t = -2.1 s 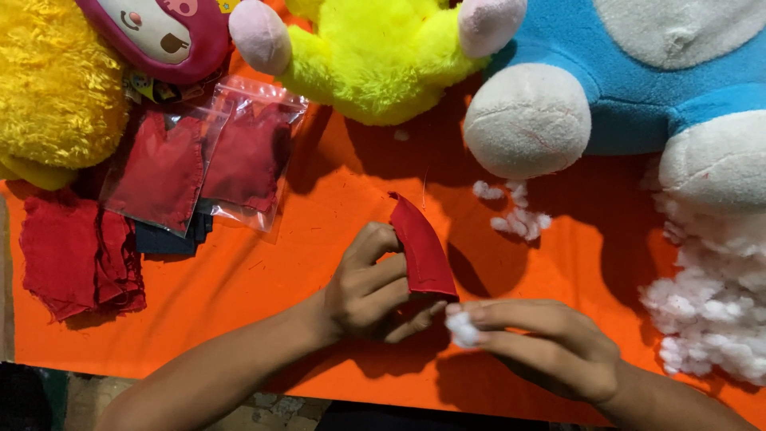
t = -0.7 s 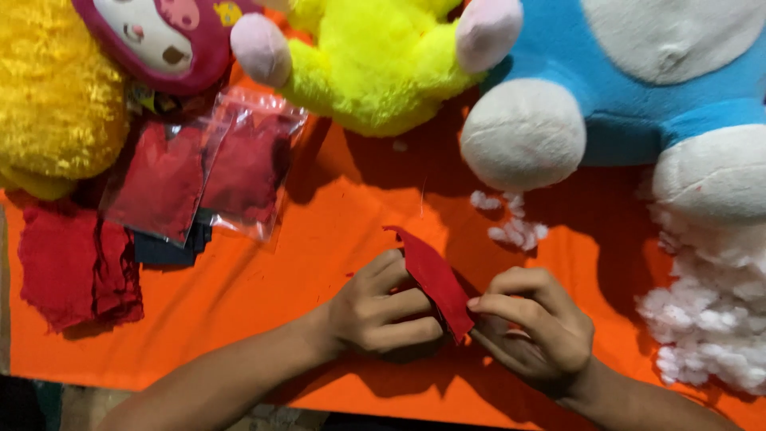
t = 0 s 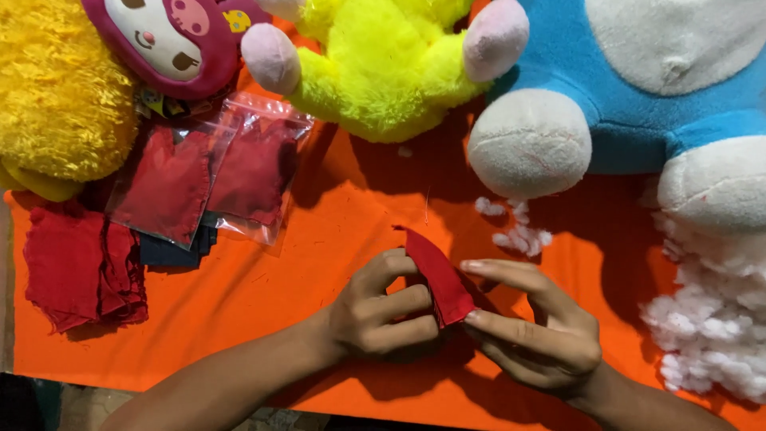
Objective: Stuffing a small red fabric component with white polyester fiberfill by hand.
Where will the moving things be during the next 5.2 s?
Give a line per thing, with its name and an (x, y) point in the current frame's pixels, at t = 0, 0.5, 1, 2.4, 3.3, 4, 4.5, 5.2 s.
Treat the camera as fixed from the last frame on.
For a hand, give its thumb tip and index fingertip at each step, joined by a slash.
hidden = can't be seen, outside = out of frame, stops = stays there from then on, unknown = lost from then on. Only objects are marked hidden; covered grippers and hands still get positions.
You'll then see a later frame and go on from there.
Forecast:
red fabric pouch: (438, 280) (451, 301) (475, 308) (467, 327) (457, 307) (460, 331) (465, 338) (456, 342)
left hand: (440, 309)/(430, 317) (462, 365)/(481, 365) (441, 355)/(466, 286) (443, 319)/(458, 313) (433, 289)/(438, 277) (446, 324)/(459, 306) (445, 332)/(456, 311) (446, 327)/(455, 330)
right hand: (471, 326)/(466, 312) (484, 303)/(476, 291) (491, 311)/(499, 267) (480, 335)/(481, 333) (446, 336)/(451, 316) (426, 351)/(436, 326) (448, 350)/(452, 348) (442, 335)/(456, 353)

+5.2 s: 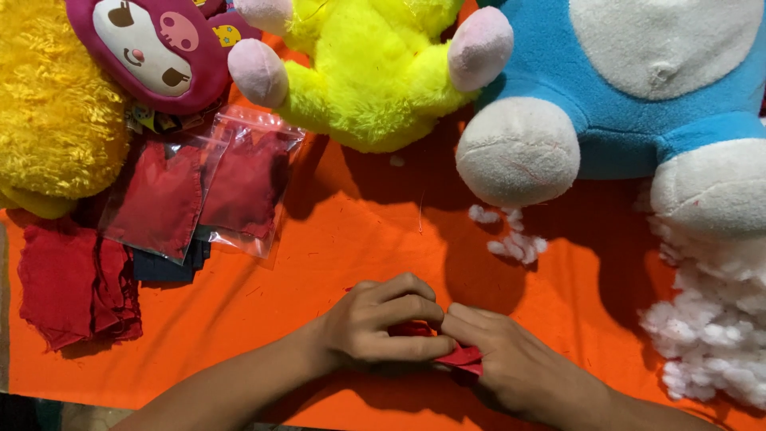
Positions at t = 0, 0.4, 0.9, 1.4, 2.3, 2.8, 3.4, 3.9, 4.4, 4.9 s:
red fabric pouch: (452, 352) (456, 348) (458, 351) (459, 316) (445, 312) stops
white fiberfill clump: (518, 247) (518, 247) (518, 247) (518, 247) (522, 267) (530, 259) (514, 322) (487, 318) (500, 306) (502, 310)
left hand: (441, 338)/(450, 340) (435, 322)/(455, 330) (445, 329)/(458, 335) (453, 349)/(444, 290) (454, 331)/(425, 272) (446, 317)/(422, 275) (443, 324)/(423, 274) (443, 320)/(424, 277) (445, 326)/(424, 277) (443, 325)/(419, 272)
right hand: (438, 344)/(453, 362) (443, 352)/(463, 356) (443, 337)/(446, 344) (478, 340)/(484, 316) (534, 247)/(541, 235) (536, 280)/(552, 276) (528, 338)/(534, 316) (498, 324)/(486, 298) (486, 389)/(480, 327) (509, 319)/(515, 309)

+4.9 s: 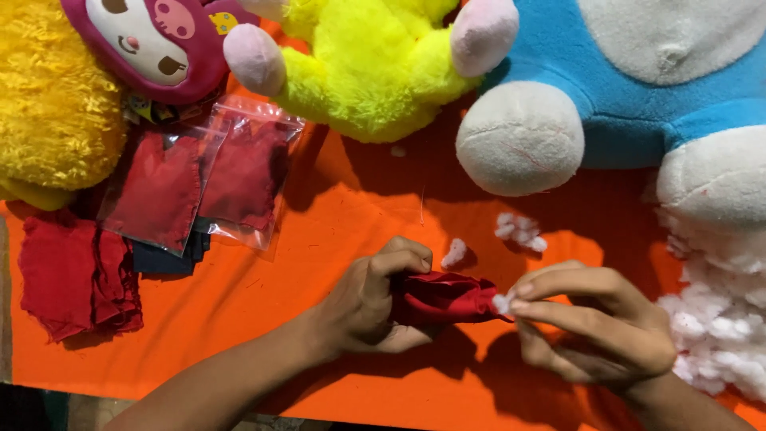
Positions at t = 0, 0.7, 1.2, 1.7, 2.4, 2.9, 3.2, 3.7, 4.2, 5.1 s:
red fabric pouch: (443, 299) (447, 313) (449, 314) (471, 319) (466, 308) (471, 317) (471, 315) (466, 311) (466, 317) (464, 323)
left hand: (443, 319)/(418, 265) (448, 331)/(427, 280) (437, 334)/(425, 286) (429, 329)/(446, 300) (436, 316)/(447, 280) (441, 325)/(450, 290) (439, 323)/(448, 291) (448, 324)/(447, 284) (448, 329)/(444, 292) (440, 322)/(463, 294)
right hand: (509, 312)/(516, 302) (490, 349)/(489, 328) (466, 368)/(486, 336) (489, 342)/(522, 332) (465, 336)/(497, 325) (474, 332)/(474, 316) (475, 333)/(488, 314) (470, 332)/(485, 317) (468, 342)/(465, 313) (452, 344)/(447, 321)

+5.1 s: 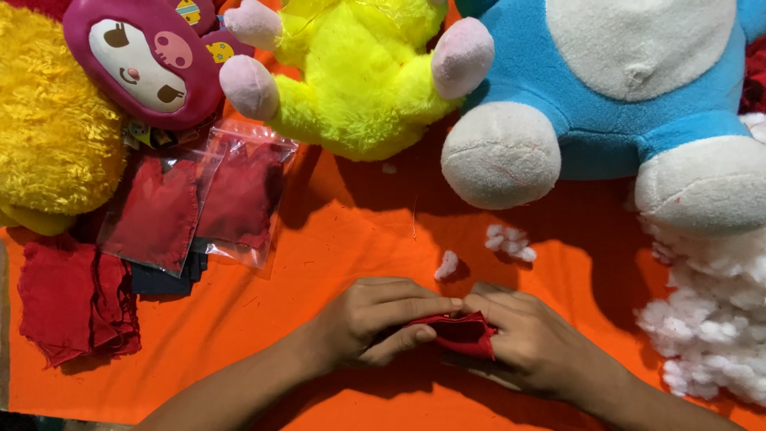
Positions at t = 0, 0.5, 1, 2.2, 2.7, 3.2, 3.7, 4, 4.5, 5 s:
red fabric pouch: (457, 333) (451, 330) (445, 325) (451, 328) (456, 314) (446, 320) (419, 269) (429, 278) (437, 289) (437, 311)
white fiberfill tuft: (500, 237) (500, 237) (500, 237) (500, 237) (500, 237) (500, 237) (485, 251) (500, 267) (487, 300) (500, 298)
left hand: (433, 333)/(454, 304) (431, 337)/(453, 286) (426, 332)/(447, 279) (436, 347)/(447, 306) (432, 329)/(433, 293) (423, 321)/(424, 299) (407, 268)/(381, 268) (422, 288)/(392, 271) (423, 291)/(399, 283) (434, 322)/(416, 298)
right hand: (446, 355)/(441, 332) (454, 349)/(454, 340) (441, 363)/(448, 342) (468, 348)/(478, 337) (467, 342)/(480, 315) (470, 399)/(491, 349) (505, 265)/(500, 242) (506, 285)/(514, 274) (496, 317)/(515, 298) (476, 352)/(481, 300)

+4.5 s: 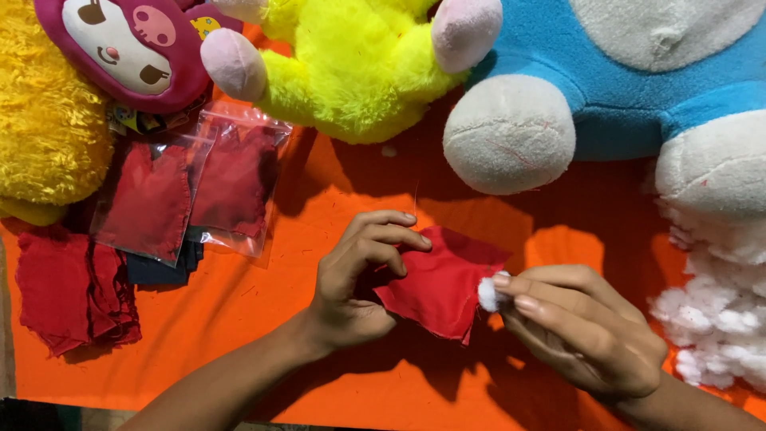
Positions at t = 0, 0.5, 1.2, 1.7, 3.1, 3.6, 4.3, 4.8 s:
red fabric pouch: (438, 281) (439, 304) (437, 293) (434, 302) (436, 298) (436, 286) (447, 314) (450, 320)
left hand: (424, 283)/(398, 274) (435, 316)/(416, 291) (427, 305)/(405, 279) (433, 317)/(408, 290) (433, 308)/(408, 283) (414, 301)/(404, 272) (435, 325)/(424, 293) (434, 338)/(433, 301)
right hand: (501, 310)/(522, 291) (480, 345)/(486, 292) (498, 312)/(499, 288) (492, 343)/(481, 292) (503, 308)/(522, 282) (502, 322)/(505, 297) (483, 344)/(481, 332) (481, 359)/(500, 338)

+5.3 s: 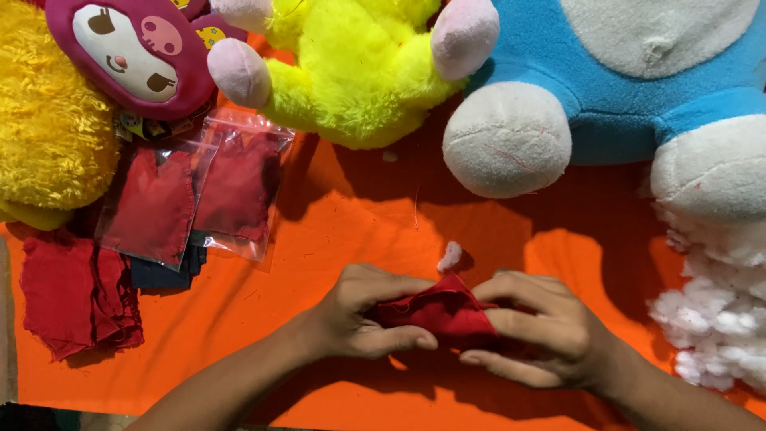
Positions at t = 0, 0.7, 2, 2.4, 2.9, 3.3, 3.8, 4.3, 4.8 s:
red fabric pouch: (440, 314) (439, 325) (439, 333) (403, 315) (367, 231) (424, 283) (439, 301) (445, 317) (431, 305)
small white fiberfill tuft: (450, 256) (450, 256) (450, 256) (450, 256) (478, 276) (502, 294) (498, 316) hidden hidden
left hand: (433, 347)/(438, 285) (439, 357)/(446, 308) (434, 371)/(442, 315) (386, 328)/(399, 297) (394, 251)/(355, 212) (407, 291)/(400, 263) (408, 279)/(410, 275) (408, 296)/(424, 286) (411, 321)/(416, 278)
right hand: (463, 356)/(468, 323) (462, 362)/(472, 340) (448, 367)/(445, 343) (474, 362)/(469, 321) (494, 296)/(466, 273) (514, 312)/(521, 300) (508, 339)/(516, 322) (475, 353)/(484, 326) (473, 344)/(489, 310)

